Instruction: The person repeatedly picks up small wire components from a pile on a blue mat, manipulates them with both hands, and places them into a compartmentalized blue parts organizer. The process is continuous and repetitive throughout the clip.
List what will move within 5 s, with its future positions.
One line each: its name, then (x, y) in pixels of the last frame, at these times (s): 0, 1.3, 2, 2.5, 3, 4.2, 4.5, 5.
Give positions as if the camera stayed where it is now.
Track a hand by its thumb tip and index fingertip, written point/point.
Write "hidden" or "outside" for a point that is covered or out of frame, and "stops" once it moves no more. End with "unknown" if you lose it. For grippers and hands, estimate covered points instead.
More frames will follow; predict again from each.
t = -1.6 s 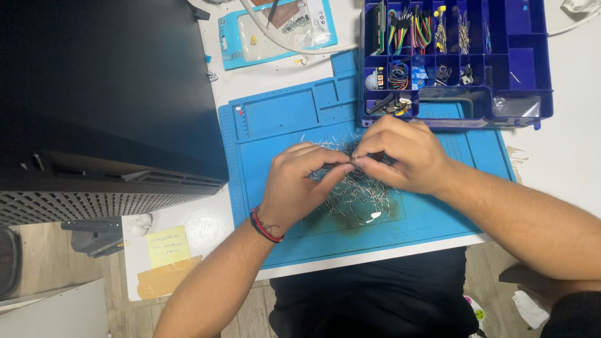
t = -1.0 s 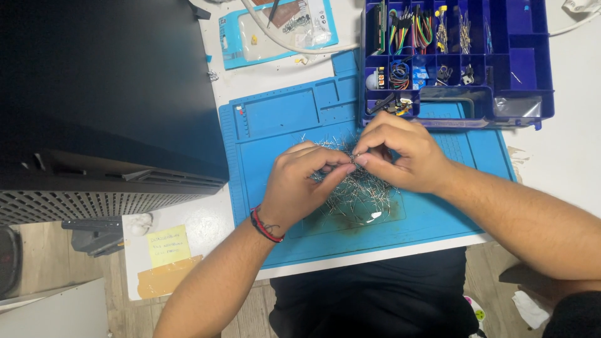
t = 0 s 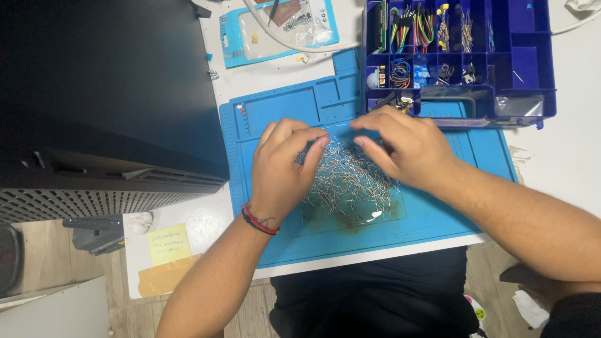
small resistor with wire leads: (332, 138) hidden (340, 138) (345, 143) (346, 147) hidden hidden hidden
left hand: (325, 139)/(325, 135) (321, 133)/(315, 140) (333, 141)/(328, 142) (340, 149)/(342, 144) (343, 150)/(345, 147) (336, 139)/(336, 142) (303, 137)/(313, 134) (307, 180)/(303, 168)
right hand: (359, 137)/(355, 128) (363, 140)/(341, 102) (355, 140)/(350, 125) (352, 138)/(348, 140) (351, 143)/(348, 144) (454, 7)/(485, 5) (364, 143)/(377, 137) (348, 185)/(369, 175)

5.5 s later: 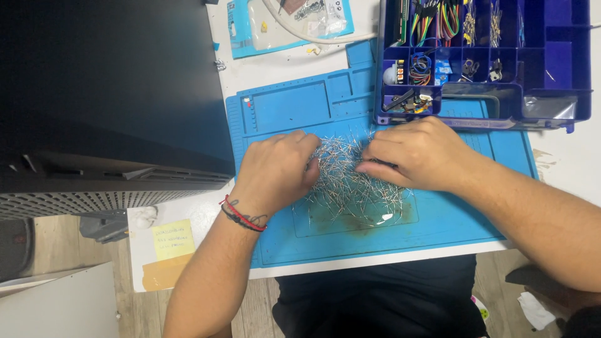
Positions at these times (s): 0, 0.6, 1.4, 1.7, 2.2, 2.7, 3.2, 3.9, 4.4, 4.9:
left hand: (313, 159)/(309, 157) (310, 149)/(305, 152) (323, 148)/(318, 150) (348, 151)/(351, 151) (358, 159)/(360, 148) (357, 159)/(358, 156) stops
right hand: (359, 164)/(372, 159) (360, 160)/(371, 157) (360, 156)/(363, 147) (359, 154)/(361, 145) (369, 144)/(369, 148) (368, 149)/(367, 155) (367, 149)/(365, 151) (366, 152)/(367, 157) (370, 152)/(375, 157) (363, 155)/(369, 153)

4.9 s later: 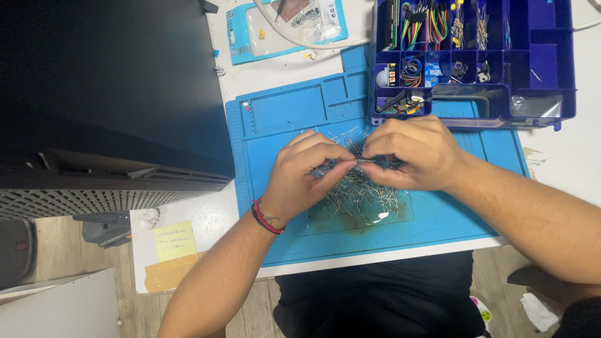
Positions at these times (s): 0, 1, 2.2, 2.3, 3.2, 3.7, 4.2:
small resistor with wire leads: (361, 160) (355, 149) (355, 150) (355, 150) (356, 154) stops
left hand: (352, 159)/(354, 157) (357, 166)/(351, 143) (351, 152)/(351, 150) (350, 152)/(350, 152) (351, 155)/(352, 152) (349, 156)/(350, 158) (352, 159)/(358, 155)
right hand: (358, 158)/(364, 157) (362, 146)/(361, 143) (361, 145)/(362, 144) (360, 146)/(363, 143) (360, 147)/(362, 150) (362, 149)/(361, 151) (360, 155)/(361, 156)

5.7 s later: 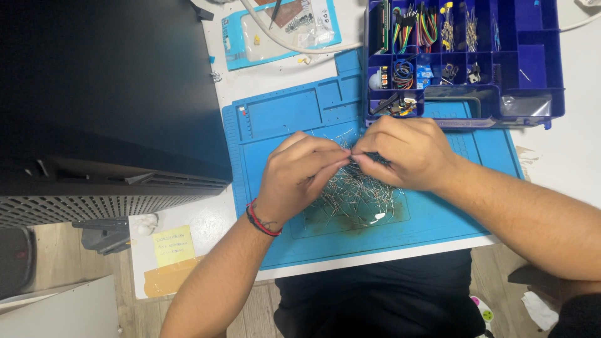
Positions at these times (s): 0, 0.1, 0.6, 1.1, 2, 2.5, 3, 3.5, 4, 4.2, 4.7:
left hand: (346, 159)/(351, 155) (345, 159)/(348, 138) (339, 154)/(336, 136) (341, 154)/(338, 139) (327, 163)/(327, 155) (326, 162)/(321, 164) (326, 163)/(321, 165) (335, 176)/(339, 156) (335, 156)/(335, 156) (337, 158)/(337, 156) (341, 158)/(338, 155)
right hand: (354, 150)/(357, 150) (358, 142)/(359, 142) (483, 26)/(507, 11) (482, 15)/(487, 15) (360, 161)/(358, 155) (351, 165)/(350, 158) (349, 159)/(354, 160) (349, 155)/(357, 155) (347, 155)/(350, 153) (348, 154)/(351, 153) (352, 151)/(353, 151)

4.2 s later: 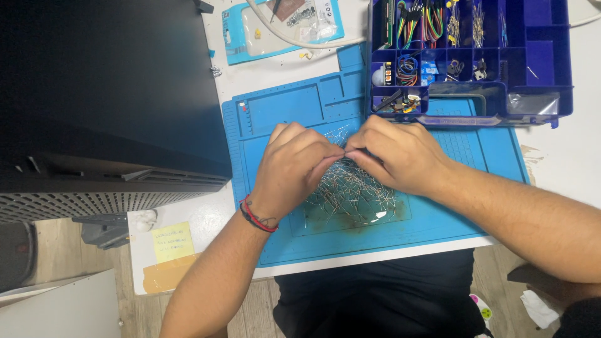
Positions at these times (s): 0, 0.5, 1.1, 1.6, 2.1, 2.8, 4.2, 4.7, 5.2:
left hand: (340, 154)/(340, 153) (344, 155)/(341, 151) (349, 160)/(348, 152) (349, 161)/(351, 163) (348, 158)/(351, 161) (342, 154)/(347, 153) stops

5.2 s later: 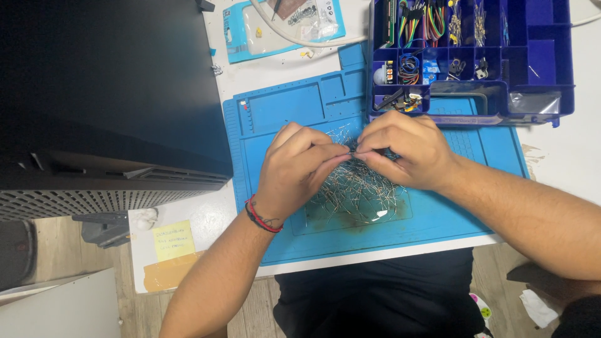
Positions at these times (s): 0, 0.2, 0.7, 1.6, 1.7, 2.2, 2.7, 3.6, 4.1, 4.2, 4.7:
left hand: (345, 154)/(344, 151) (346, 154)/(347, 151) (346, 154)/(348, 151) (348, 154)/(346, 151) (348, 154)/(346, 150) (347, 154)/(347, 141) (332, 143)/(336, 129) (334, 141)/(336, 127) (319, 167)/(327, 142) (318, 167)/(327, 144) (325, 155)/(320, 161)
right hand: (358, 148)/(358, 152) (357, 150)/(356, 153) (360, 149)/(358, 154) (346, 164)/(342, 130) (346, 165)/(341, 130) (345, 166)/(342, 127) (446, 49)/outside outside (385, 155)/(419, 134) (386, 183)/(413, 153) (374, 189)/(406, 162)

